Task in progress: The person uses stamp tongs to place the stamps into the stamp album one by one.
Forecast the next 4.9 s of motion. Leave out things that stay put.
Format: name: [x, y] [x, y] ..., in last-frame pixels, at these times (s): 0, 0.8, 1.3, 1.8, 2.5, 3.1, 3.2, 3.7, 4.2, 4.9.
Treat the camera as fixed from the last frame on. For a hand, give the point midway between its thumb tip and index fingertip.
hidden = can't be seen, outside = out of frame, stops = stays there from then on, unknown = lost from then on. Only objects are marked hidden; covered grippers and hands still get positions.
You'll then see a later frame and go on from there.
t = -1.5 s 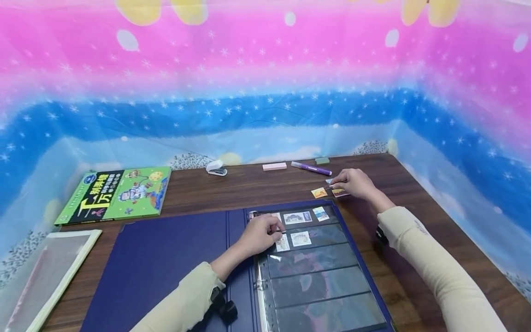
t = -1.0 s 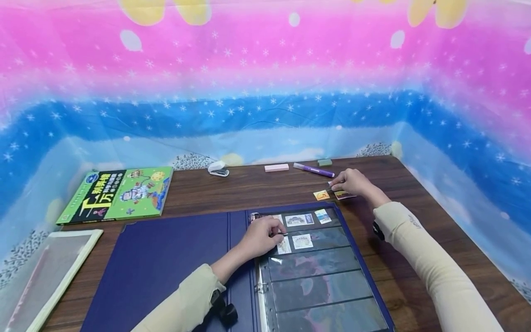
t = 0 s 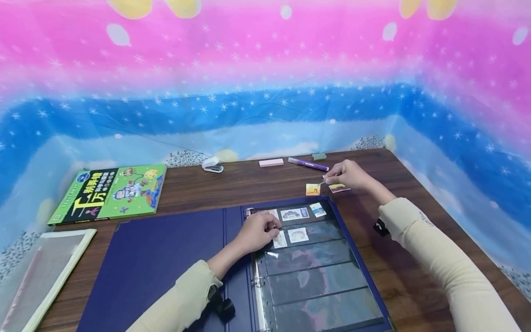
metal stamp tongs: [324, 181] [326, 219] [328, 221] [338, 189] [350, 182] [350, 185] [350, 186] [352, 191] [353, 193] [335, 188]
small orange stamp: [313, 189] [319, 227] stops
wide yellow and red stamp: [339, 187] [339, 187] [339, 187] [339, 187] [339, 187] [339, 187] [340, 191] [341, 195] [341, 196] [321, 193]
left hand: [274, 227] [274, 227] [274, 227] [274, 227] [274, 228] [274, 228] [274, 228] [274, 228] [274, 228] [281, 241]
right hand: [318, 181] [321, 213] [320, 215] [333, 187] [344, 178] [344, 182] [343, 183] [346, 187] [344, 190] [328, 187]

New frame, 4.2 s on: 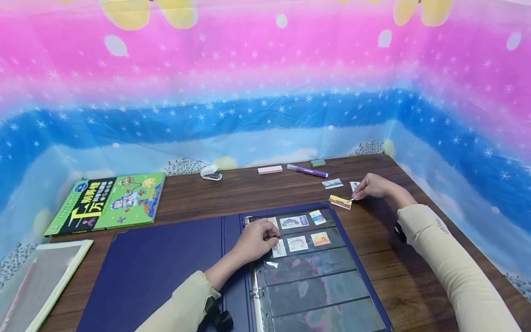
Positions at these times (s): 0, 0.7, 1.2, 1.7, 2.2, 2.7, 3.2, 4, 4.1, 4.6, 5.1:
metal stamp tongs: [353, 198] [334, 194] [303, 228] [306, 236] [307, 236] [307, 236] [306, 245] [297, 252] [297, 253] [298, 252] [325, 212]
wide yellow and red stamp: [340, 202] [319, 200] [288, 238] [292, 247] [293, 246] [296, 245] [296, 258] [288, 267] stops
left hand: [273, 235] [280, 249] [278, 264] [279, 261] [280, 261] [280, 253] stops
right hand: [344, 196] [327, 193] [297, 224] [299, 233] [300, 232] [300, 232] [298, 240] [291, 247] [291, 248] [292, 244] [320, 207]

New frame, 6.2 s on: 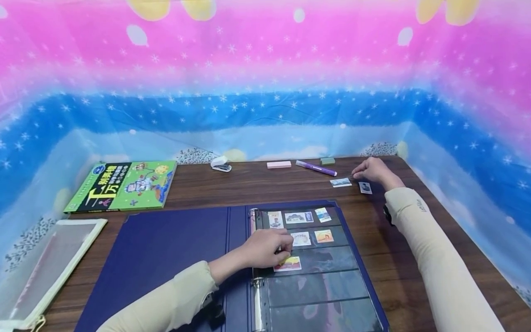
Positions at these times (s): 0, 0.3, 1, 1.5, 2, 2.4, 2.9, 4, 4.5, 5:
metal stamp tongs: [351, 177] [351, 179] [351, 185] [345, 185] [333, 200] [330, 229] [332, 240] [340, 225] [374, 183] [375, 180]
wide blue-grey landscape stamp: [340, 183] [340, 183] [338, 186] [331, 186] [320, 206] [318, 239] [322, 252] [326, 260] stops
right hand: [345, 174] [344, 175] [344, 182] [339, 181] [328, 195] [323, 224] [326, 233] [335, 218] [366, 181] [367, 178]

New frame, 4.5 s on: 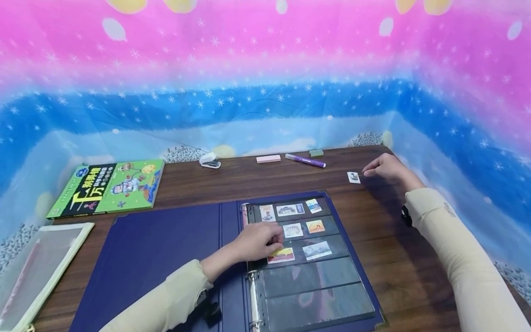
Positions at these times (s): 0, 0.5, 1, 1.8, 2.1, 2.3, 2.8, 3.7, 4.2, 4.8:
metal stamp tongs: [362, 173] [362, 170] [358, 175] [360, 182] [355, 182] [353, 182] [351, 176] [305, 225] [302, 233] [302, 234]
white stamp with dark figure: [353, 177] [353, 177] [352, 181] [351, 187] [349, 187] [347, 187] [345, 182] [296, 234] [293, 241] [293, 243]
left hand: [276, 242] [276, 242] [276, 243] [276, 242] [275, 242] [276, 242] [280, 242] [278, 267] stops
right hand: [354, 172] [355, 168] [352, 173] [355, 180] [348, 180] [346, 180] [346, 175] [300, 222] [297, 229] [297, 231]

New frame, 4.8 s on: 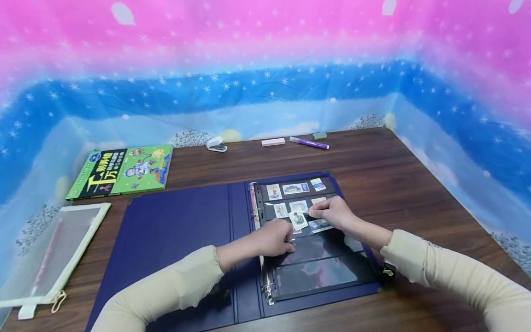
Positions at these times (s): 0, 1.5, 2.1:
metal stamp tongs: [307, 213] [314, 236] [312, 234]
white stamp with dark figure: [299, 219] [305, 247] [305, 246]
right hand: [302, 210] [306, 230] [304, 229]

